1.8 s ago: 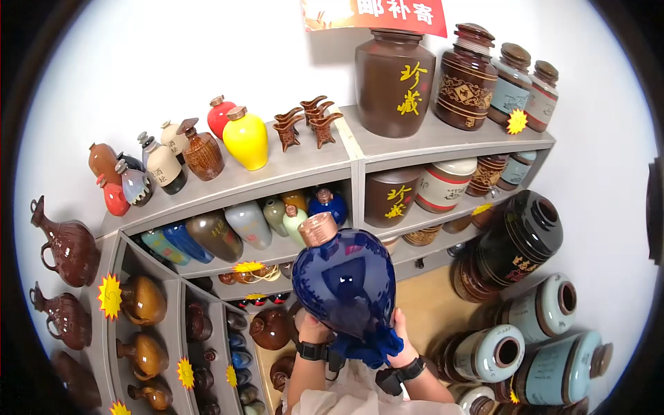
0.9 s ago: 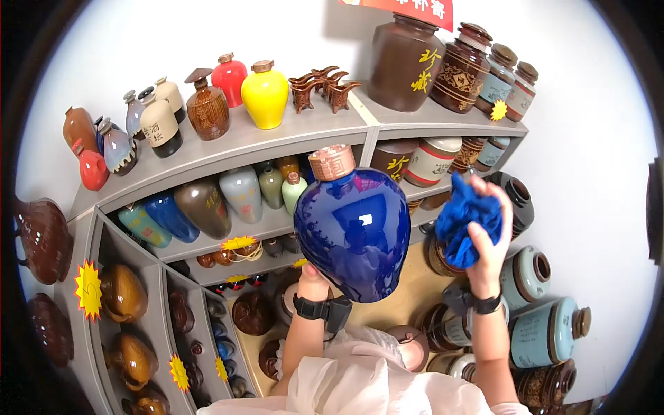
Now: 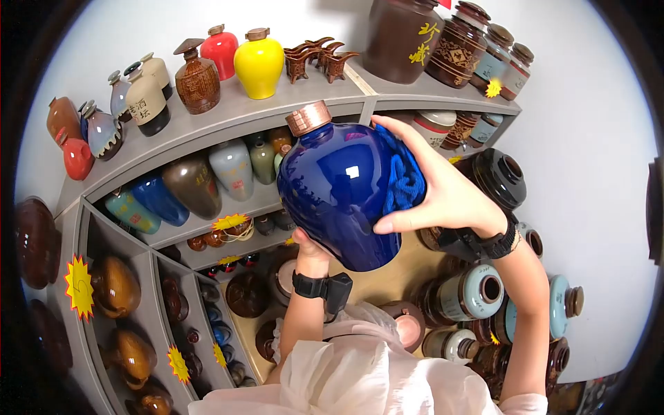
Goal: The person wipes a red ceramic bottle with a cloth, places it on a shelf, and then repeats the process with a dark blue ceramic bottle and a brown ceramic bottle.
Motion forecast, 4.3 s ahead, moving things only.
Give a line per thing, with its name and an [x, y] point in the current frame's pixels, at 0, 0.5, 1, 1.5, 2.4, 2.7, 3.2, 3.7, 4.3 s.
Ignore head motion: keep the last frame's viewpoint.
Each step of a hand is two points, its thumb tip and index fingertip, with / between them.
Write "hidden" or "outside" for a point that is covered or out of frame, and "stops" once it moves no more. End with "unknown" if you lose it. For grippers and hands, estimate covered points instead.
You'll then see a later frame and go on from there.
large dark blue ceramic bottle with copper cap: [340, 190] [332, 190] [332, 203] [350, 184] [357, 182] [377, 183] [374, 197] [393, 194] hidden
blue cleaning cloth: [405, 176] [391, 177] [328, 129] [338, 246] [418, 217] [433, 213] [441, 192] [432, 230] [445, 195]
left hand: [293, 211]/[338, 179] [281, 212]/[332, 181] [277, 209]/[335, 180] [292, 219]/[340, 204] [311, 211]/[337, 181] [344, 212]/[366, 184] [340, 220]/[355, 191] [368, 219]/[371, 180] unknown
right hand: [381, 229]/[377, 120] [356, 195]/[359, 119] [343, 224]/[312, 182] [368, 286]/[344, 275] [393, 219]/[425, 174] [394, 237]/[426, 193] [419, 198]/[432, 148] [405, 253]/[438, 188] [425, 244]/[428, 195]

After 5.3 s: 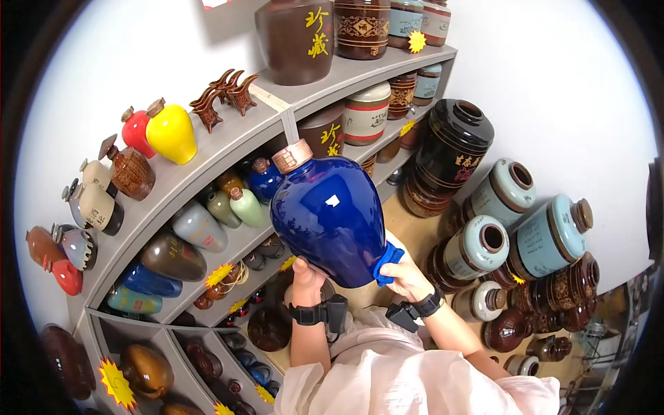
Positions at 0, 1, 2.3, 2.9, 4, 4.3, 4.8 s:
large dark blue ceramic bottle with copper cap: [328, 218] [346, 234] [336, 223] [364, 199] [343, 218] [365, 236] [343, 229]
blue cleaning cloth: [387, 261] [401, 261] [394, 275] [404, 259] [408, 227] [397, 198] [400, 214]
right hand: [378, 269]/[368, 224] [375, 289]/[399, 203] [383, 282]/[375, 230] [385, 269]/[406, 209] [387, 243]/[399, 165] [377, 212]/[373, 147] [384, 217]/[379, 177]

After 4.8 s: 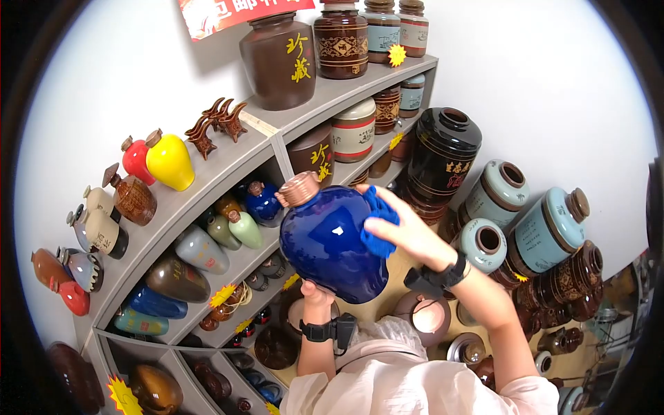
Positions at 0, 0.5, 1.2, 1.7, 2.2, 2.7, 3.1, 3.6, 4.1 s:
large dark blue ceramic bottle with copper cap: [332, 242] [318, 238] [337, 213] [313, 227] [326, 220] [362, 238] [367, 238] [330, 233] [337, 234]
blue cleaning cloth: [379, 223] [377, 281] [383, 267] [384, 259] [369, 256] [376, 197] [390, 201] [390, 260] [393, 277]
left hand: [308, 284]/[316, 241] [291, 293]/[303, 251] [323, 269]/[300, 218] [297, 270]/[299, 232] [325, 266]/[303, 227] [361, 279]/[322, 221] [361, 276]/[330, 219] [307, 276]/[323, 233] [302, 278]/[311, 236]
right hand: [363, 226]/[359, 191] [366, 285]/[359, 240] [364, 277]/[384, 224] [364, 286]/[380, 220] [343, 280]/[380, 195] [357, 207]/[353, 157] [371, 208]/[372, 161] [378, 271]/[373, 224] [379, 296]/[375, 233]

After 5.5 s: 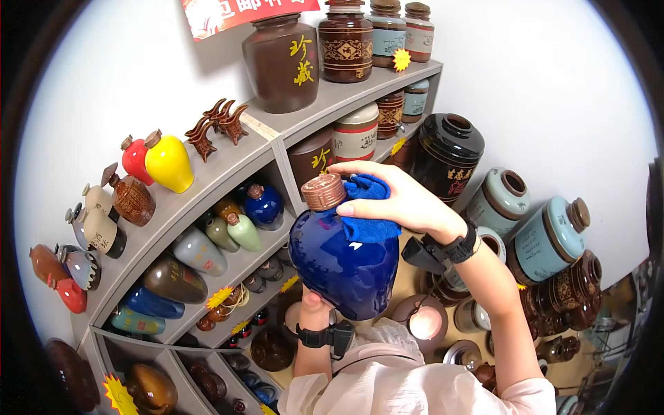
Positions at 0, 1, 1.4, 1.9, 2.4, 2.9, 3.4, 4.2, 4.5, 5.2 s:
large dark blue ceramic bottle with copper cap: hidden [330, 235] [335, 227] [323, 235] [313, 238] [319, 242] [337, 247] [360, 252] [378, 255] [388, 248]
blue cleaning cloth: [367, 206] [377, 283] [378, 277] [372, 281] [365, 268] [348, 266] [359, 237] [394, 298] [407, 303] [410, 295]
right hand: [344, 214]/[334, 170] [359, 302]/[365, 244] [356, 298]/[375, 236] [348, 301]/[380, 237] [355, 303]/[362, 245] [341, 298]/[332, 230] [343, 260]/[344, 186] [389, 294]/[383, 263] [398, 304]/[406, 266] [394, 300]/[418, 264]

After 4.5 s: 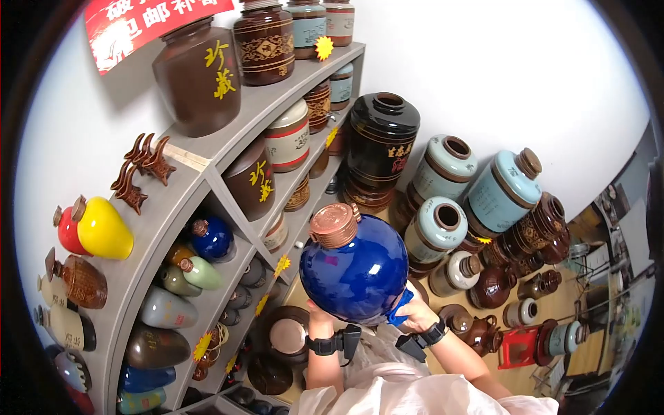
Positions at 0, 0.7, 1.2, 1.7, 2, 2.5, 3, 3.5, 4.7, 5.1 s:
large dark blue ceramic bottle with copper cap: [353, 267] [362, 258] [381, 223] [391, 210] [392, 202] [391, 212] [389, 222] [387, 232] [353, 266] [342, 281]
blue cleaning cloth: [399, 307] [400, 299] [434, 258] [461, 226] [449, 218] [452, 203] [453, 191] [440, 255] [403, 288] [393, 287]
left hand: [303, 301]/[325, 272] [323, 287]/[333, 259] [349, 265]/[351, 232] [365, 235]/[370, 205] [371, 233]/[375, 204] unknown
right hand: [393, 313]/[385, 270] [387, 309]/[397, 264] [423, 273]/[426, 228] [448, 246]/[457, 201] [434, 256]/[445, 198] [436, 238]/[446, 175] [452, 193]/[440, 164] [441, 264]/[418, 233] [404, 292]/[372, 258] [398, 307]/[359, 252]

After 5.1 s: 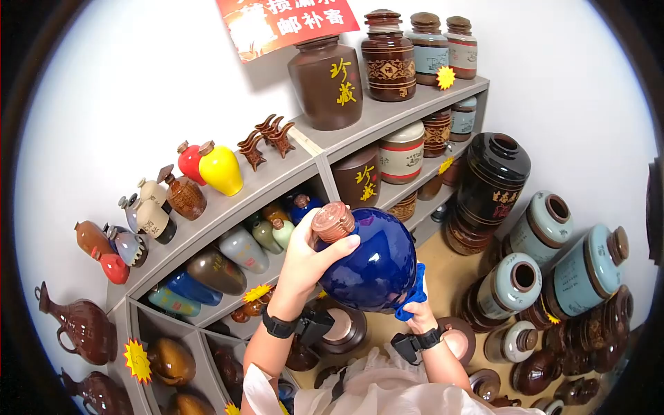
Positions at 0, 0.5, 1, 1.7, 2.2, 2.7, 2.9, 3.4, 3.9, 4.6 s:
large dark blue ceramic bottle with copper cap: [366, 258] [337, 268] [297, 278] [268, 304] [192, 279] [116, 288] [97, 289] [82, 284] [87, 277] [93, 280]
blue cleaning cloth: [413, 293] [388, 290] [338, 275] [300, 278] [285, 279] [237, 230] stops
left hand: [358, 241]/[344, 212] [330, 259]/[312, 234] [306, 282]/[286, 258] [240, 304]/[225, 282] [191, 278]/[172, 270] [93, 269]/[87, 275] [72, 267]/[70, 275] [65, 265]/[63, 280] [71, 260]/[70, 273] [79, 266]/[77, 277]
right hand: [404, 307]/[404, 256] [390, 289]/[378, 257] [327, 298]/[321, 243] [305, 292]/[296, 296] [278, 283]/[267, 270] [236, 234]/[223, 201] [233, 234]/[223, 205] [239, 234]/[228, 207] stops

